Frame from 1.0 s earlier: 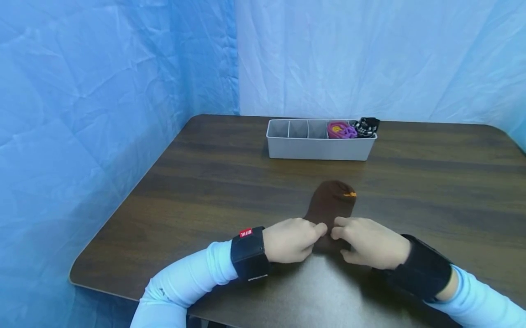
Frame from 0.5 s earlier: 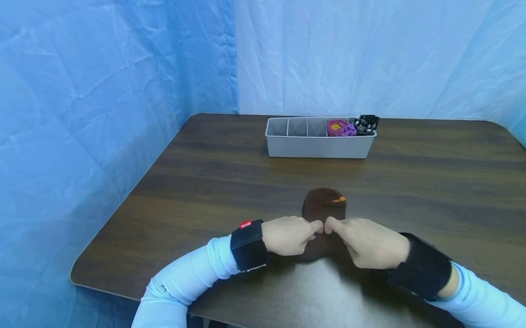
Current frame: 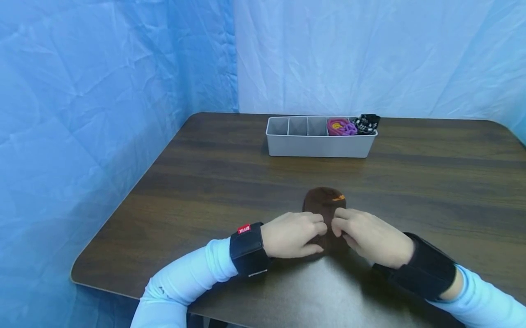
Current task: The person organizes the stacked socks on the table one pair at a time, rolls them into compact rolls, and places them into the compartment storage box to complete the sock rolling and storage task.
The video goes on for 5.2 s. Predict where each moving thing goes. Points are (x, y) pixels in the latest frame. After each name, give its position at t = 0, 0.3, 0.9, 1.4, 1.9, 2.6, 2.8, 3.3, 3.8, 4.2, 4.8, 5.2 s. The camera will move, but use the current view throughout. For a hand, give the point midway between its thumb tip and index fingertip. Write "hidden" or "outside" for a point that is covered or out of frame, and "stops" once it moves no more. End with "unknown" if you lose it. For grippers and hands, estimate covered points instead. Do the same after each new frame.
brown sock pair with orange mark: (326, 217) (327, 220) (326, 220) (326, 221) (327, 231) (326, 223) (328, 220) (329, 202) (330, 209) (325, 205) (324, 199) hidden
left hand: (318, 243) (316, 246) (317, 244) (318, 239) (317, 227) (318, 225) (317, 219) (320, 205) (314, 207) (312, 208) (312, 198) unknown
right hand: (338, 236) (336, 246) (334, 243) (333, 237) (331, 242) (330, 227) (329, 225) (326, 207) (323, 209) (321, 204) (319, 199) unknown

